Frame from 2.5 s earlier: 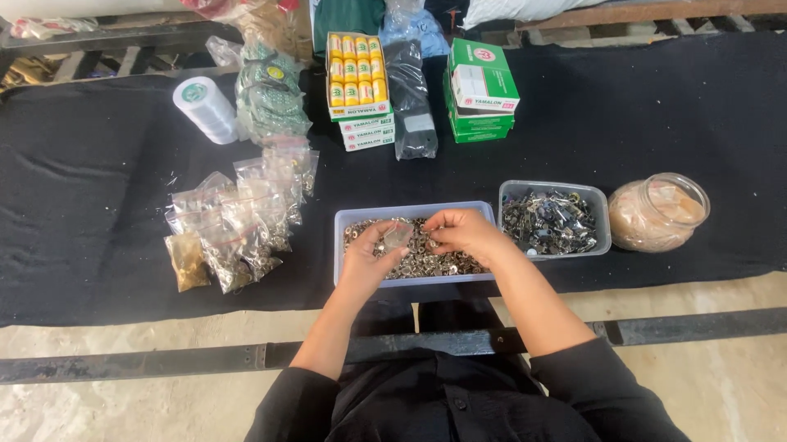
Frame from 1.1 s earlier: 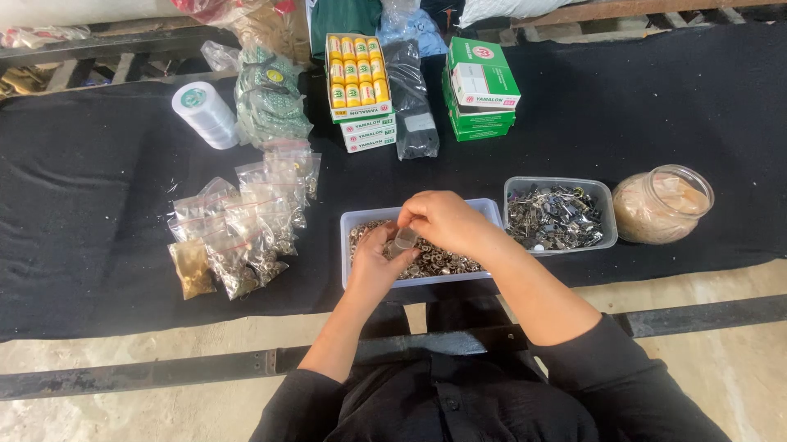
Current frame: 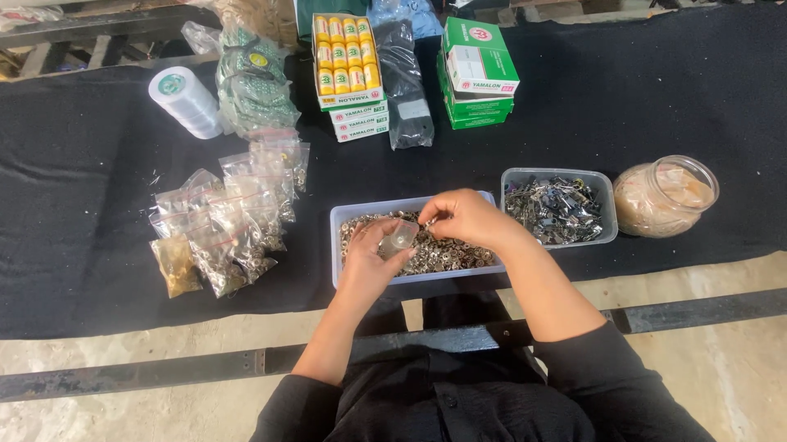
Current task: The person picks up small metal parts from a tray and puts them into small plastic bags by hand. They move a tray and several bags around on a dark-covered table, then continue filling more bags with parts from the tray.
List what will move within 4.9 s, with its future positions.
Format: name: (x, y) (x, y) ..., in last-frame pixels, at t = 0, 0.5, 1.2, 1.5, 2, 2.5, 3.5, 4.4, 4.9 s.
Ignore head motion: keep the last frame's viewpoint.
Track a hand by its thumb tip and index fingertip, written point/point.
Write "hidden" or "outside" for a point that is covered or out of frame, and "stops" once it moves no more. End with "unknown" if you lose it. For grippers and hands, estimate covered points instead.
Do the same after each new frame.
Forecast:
small clear zip bag: (397, 239) (399, 241) (390, 230) (364, 220) (375, 226) (393, 233) (391, 236) stops
left hand: (417, 254)/(401, 223) (418, 253)/(401, 227) (404, 243)/(390, 220) (365, 218)/(363, 207) (390, 238)/(380, 213) (404, 249)/(392, 219) (408, 249)/(394, 221) (408, 251)/(394, 221) (390, 238)/(391, 214)
right hand: (436, 233)/(422, 225) (418, 225)/(407, 224) (444, 235)/(429, 227) (439, 249)/(412, 241) (438, 238)/(431, 235) (415, 225)/(405, 224) (409, 224)/(398, 230) (403, 228)/(399, 234) (403, 230)/(407, 233)

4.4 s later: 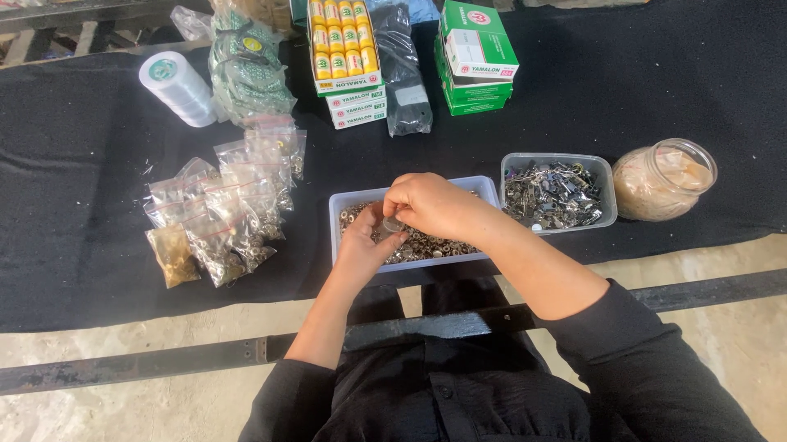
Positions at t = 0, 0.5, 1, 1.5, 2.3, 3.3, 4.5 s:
small clear zip bag: (389, 228) (394, 228) (385, 230) (390, 218) (391, 226) (391, 229) (410, 232)
left hand: (408, 240)/(393, 209) (390, 226)/(390, 203) (381, 230)/(390, 222) (399, 237)/(395, 205) (406, 245)/(391, 210) (405, 243)/(394, 213) (422, 257)/(425, 236)
right hand: (404, 216)/(399, 222) (403, 218)/(407, 222) (392, 223)/(388, 220) (446, 240)/(428, 221) (430, 212)/(420, 209) (406, 217)/(399, 226) (424, 218)/(425, 220)

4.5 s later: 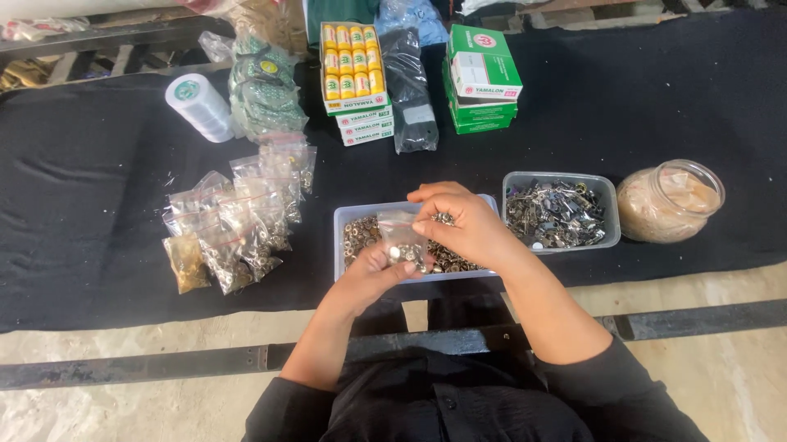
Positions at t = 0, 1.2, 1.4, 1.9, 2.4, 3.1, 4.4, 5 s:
small clear zip bag: (403, 241) (255, 235) (281, 192) (299, 158) (306, 153) (314, 161) stops
small clear zip bag: hidden hidden hidden hidden hidden hidden (468, 224) (426, 225)
left hand: (417, 266)/(421, 246) (263, 240)/(267, 236) (282, 185)/(289, 186) (291, 153)/(292, 135) (305, 158)/(297, 135) (387, 225)/(374, 193) (453, 241)/(436, 194) (429, 233)/(414, 242)
right hand: (418, 227)/(419, 230) (501, 277)/(488, 273) (522, 277)/(508, 274) (537, 290)/(521, 287) (513, 285)/(511, 280) (678, 168)/(693, 160) (498, 198)/(496, 209) (455, 240)/(437, 237)

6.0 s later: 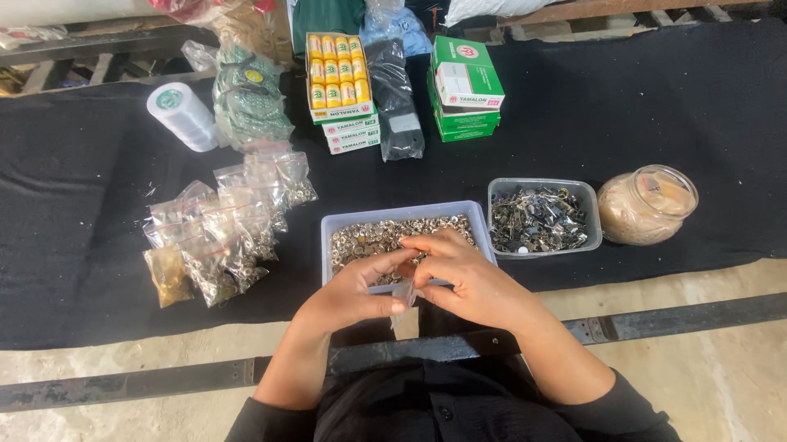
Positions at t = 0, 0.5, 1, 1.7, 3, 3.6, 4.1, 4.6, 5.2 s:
small clear zip bag: (403, 295) (402, 303) (405, 311) (404, 322) (396, 326) (350, 243) (351, 245) (353, 245) (359, 240)
left hand: (406, 315)/(414, 257) (409, 326)/(416, 287) (416, 328)/(419, 291) (416, 345)/(420, 305) (416, 349)/(426, 305) (372, 255)/(347, 216) (373, 257)/(349, 219) (375, 259)/(351, 219) (379, 257)/(357, 217)
right hand: (419, 288)/(421, 287) (423, 310)/(419, 298) (420, 308)/(433, 295) (420, 336)/(409, 329) (414, 347)/(411, 341) (392, 281)/(386, 250) (424, 269)/(425, 267) (453, 271)/(428, 243) (424, 255)/(407, 242)

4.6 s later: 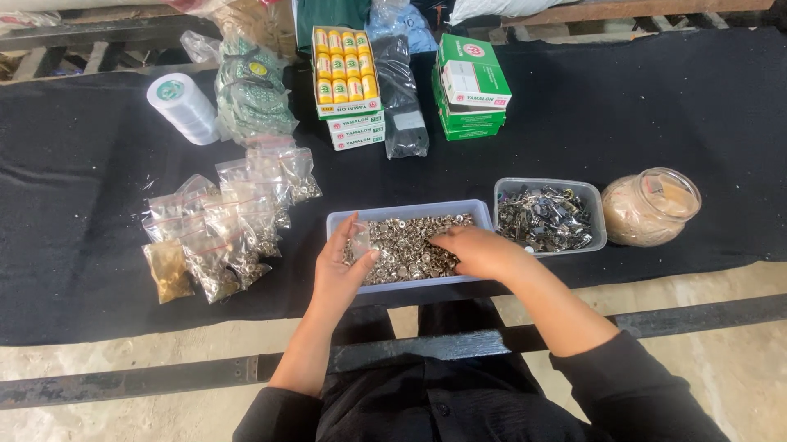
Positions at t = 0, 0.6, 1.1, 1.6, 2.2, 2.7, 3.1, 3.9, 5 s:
small clear zip bag: (359, 241) (364, 236) (381, 237) (385, 242) (384, 240) (384, 242) (384, 241) (386, 244) (364, 234)
left hand: (381, 255)/(357, 214) (385, 252)/(362, 212) (401, 252)/(381, 210) (405, 259)/(387, 218) (404, 256)/(386, 220) (403, 256)/(386, 224) (404, 254)/(384, 226) (404, 255)/(386, 222) (384, 241)/(363, 209)
right hand: (459, 268)/(433, 240) (428, 252)/(411, 238) (427, 233)/(419, 224) (431, 231)/(422, 219) (414, 221)/(400, 215) (405, 229)/(389, 226) (402, 229)/(384, 227) (387, 239)/(389, 235) (427, 254)/(415, 246)

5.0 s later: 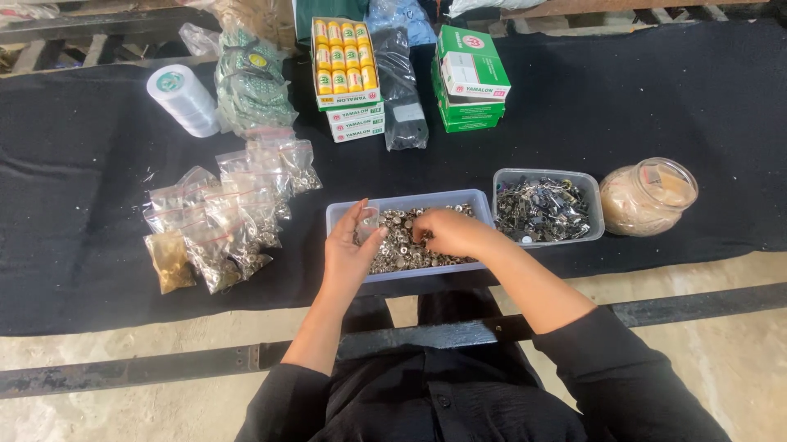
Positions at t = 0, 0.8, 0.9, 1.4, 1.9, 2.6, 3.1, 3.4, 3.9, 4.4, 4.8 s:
small clear zip bag: (366, 226) (381, 231) stops
left hand: (386, 233)/(365, 201) (401, 242)/(381, 212) (401, 242)/(380, 212) (400, 243)/(379, 215) (400, 241)/(380, 210) (397, 243)/(374, 201) (397, 242)/(376, 203) (398, 242)/(379, 204) (398, 242)/(381, 205) stops
right hand: (429, 246)/(417, 238) (401, 218)/(390, 204) (398, 217)/(389, 203) (399, 222)/(385, 213) (398, 216)/(378, 217) (432, 264)/(410, 237) (431, 248)/(426, 247) (430, 218)/(425, 215) (428, 219)/(416, 202) (400, 221)/(385, 208) (405, 219)/(386, 217)

